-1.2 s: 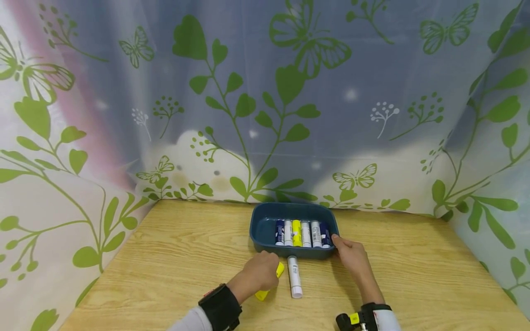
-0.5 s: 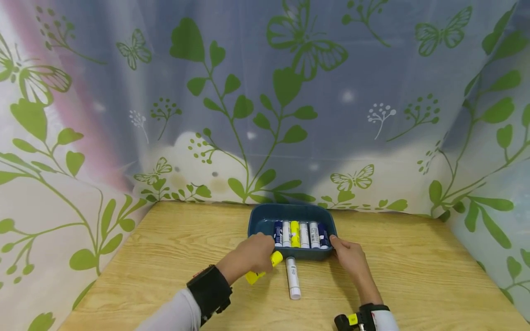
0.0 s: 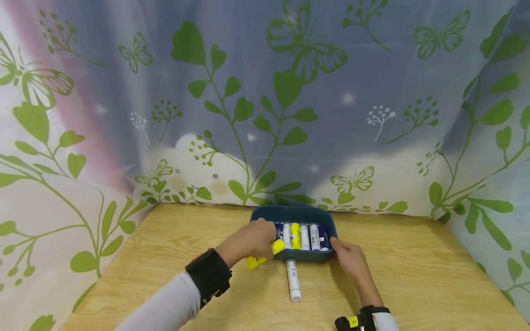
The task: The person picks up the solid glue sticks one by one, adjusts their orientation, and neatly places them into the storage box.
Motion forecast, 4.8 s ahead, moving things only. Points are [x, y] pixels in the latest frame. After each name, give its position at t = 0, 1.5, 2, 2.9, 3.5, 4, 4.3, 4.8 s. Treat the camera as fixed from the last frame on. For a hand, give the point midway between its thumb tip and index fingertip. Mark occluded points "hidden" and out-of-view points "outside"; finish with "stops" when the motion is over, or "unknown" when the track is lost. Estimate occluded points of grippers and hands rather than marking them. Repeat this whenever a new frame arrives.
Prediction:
yellow glue stick: [265, 254] [273, 225] [272, 230] [274, 233] stops
left hand: [268, 248] [274, 222] [274, 227] [274, 229] stops

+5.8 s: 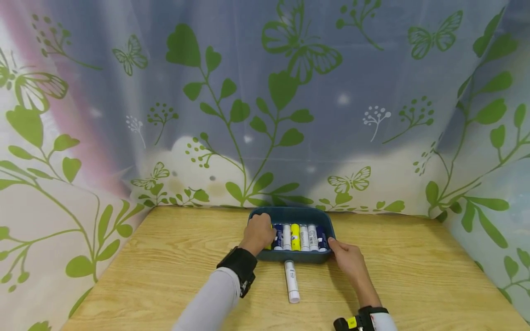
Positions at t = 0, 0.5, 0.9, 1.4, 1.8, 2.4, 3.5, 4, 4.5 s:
yellow glue stick: [268, 238] [262, 236] [257, 235] stops
left hand: [272, 228] [284, 225] [296, 226] [301, 247] [296, 263] [294, 270] [291, 272] stops

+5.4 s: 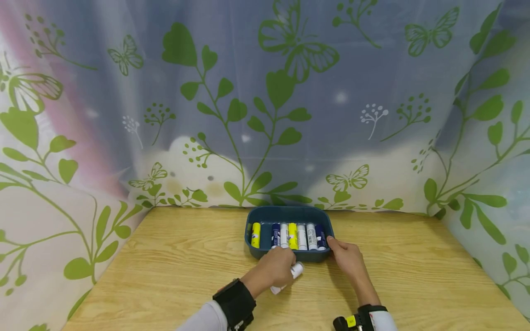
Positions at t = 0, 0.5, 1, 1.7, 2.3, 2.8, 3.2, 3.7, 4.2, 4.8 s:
white glue stick: [287, 279] [288, 273] [287, 254] [272, 227] [270, 229] [269, 231] stops
left hand: [288, 271] [289, 269] [291, 249] [275, 219] [271, 221] [271, 224] [271, 227] [270, 230] stops

